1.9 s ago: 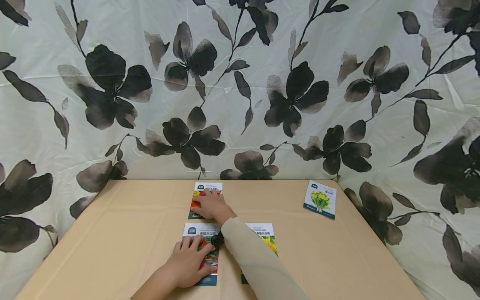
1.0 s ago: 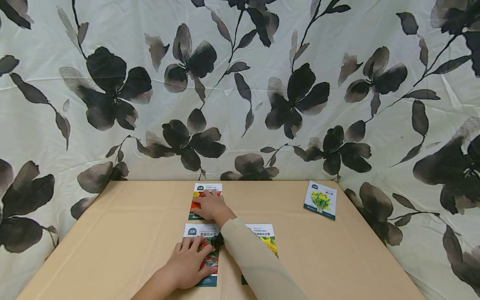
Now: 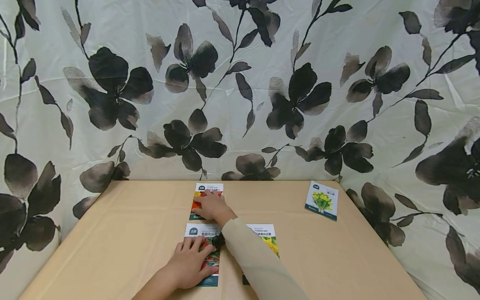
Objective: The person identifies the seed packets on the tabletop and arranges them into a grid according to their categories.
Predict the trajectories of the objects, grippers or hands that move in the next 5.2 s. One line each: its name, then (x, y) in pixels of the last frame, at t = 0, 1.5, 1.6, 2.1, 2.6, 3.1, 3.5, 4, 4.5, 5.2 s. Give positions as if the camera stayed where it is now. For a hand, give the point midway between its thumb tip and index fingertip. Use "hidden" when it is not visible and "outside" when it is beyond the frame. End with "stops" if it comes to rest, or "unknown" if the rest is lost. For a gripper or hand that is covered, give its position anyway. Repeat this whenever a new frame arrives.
right hand: (190, 207) (206, 200) (208, 200) (223, 196) (241, 196) (262, 197) (277, 197) (298, 196) (310, 196) (312, 196)

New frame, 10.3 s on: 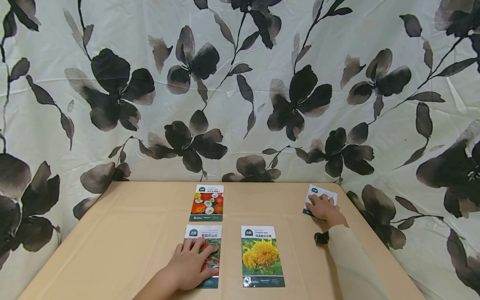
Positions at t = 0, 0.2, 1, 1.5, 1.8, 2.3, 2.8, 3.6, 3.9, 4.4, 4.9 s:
white seed packet with yellow-green flower sprigs: (320, 203) (320, 203) (315, 204) (313, 207) (310, 207) (308, 207) (305, 206) (301, 207) (298, 207) (294, 206) (291, 206)
right hand: (308, 201) (308, 202) (303, 203) (300, 205) (298, 205) (295, 206) (292, 206) (287, 206) (285, 207) (281, 207) (277, 207)

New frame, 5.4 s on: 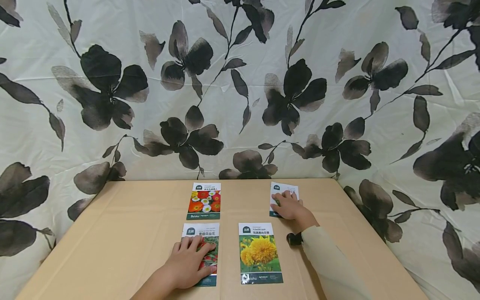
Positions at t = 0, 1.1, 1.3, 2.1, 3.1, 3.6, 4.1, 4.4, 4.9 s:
white seed packet with yellow-green flower sprigs: (284, 201) (281, 200) (282, 200) (278, 199) (271, 199) (267, 200) (265, 200) (263, 200) (259, 200)
right hand: (271, 201) (268, 202) (268, 201) (264, 200) (257, 201) (254, 202) (250, 202) (249, 201) (246, 202)

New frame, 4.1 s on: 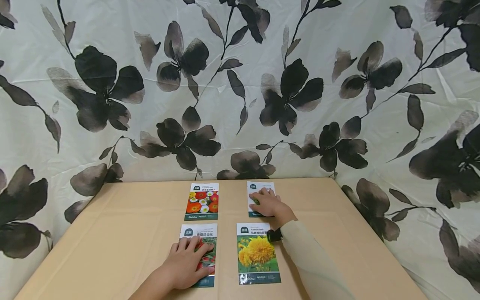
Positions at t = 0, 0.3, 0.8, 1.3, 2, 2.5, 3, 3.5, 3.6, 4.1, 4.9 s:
white seed packet with yellow-green flower sprigs: (262, 199) (260, 200) (257, 200) (255, 200) (254, 200) (254, 200) (253, 200) (253, 200) (253, 200) (250, 198) (248, 198)
right hand: (248, 201) (246, 201) (243, 202) (241, 202) (241, 202) (240, 202) (240, 202) (239, 202) (239, 202) (236, 201) (234, 201)

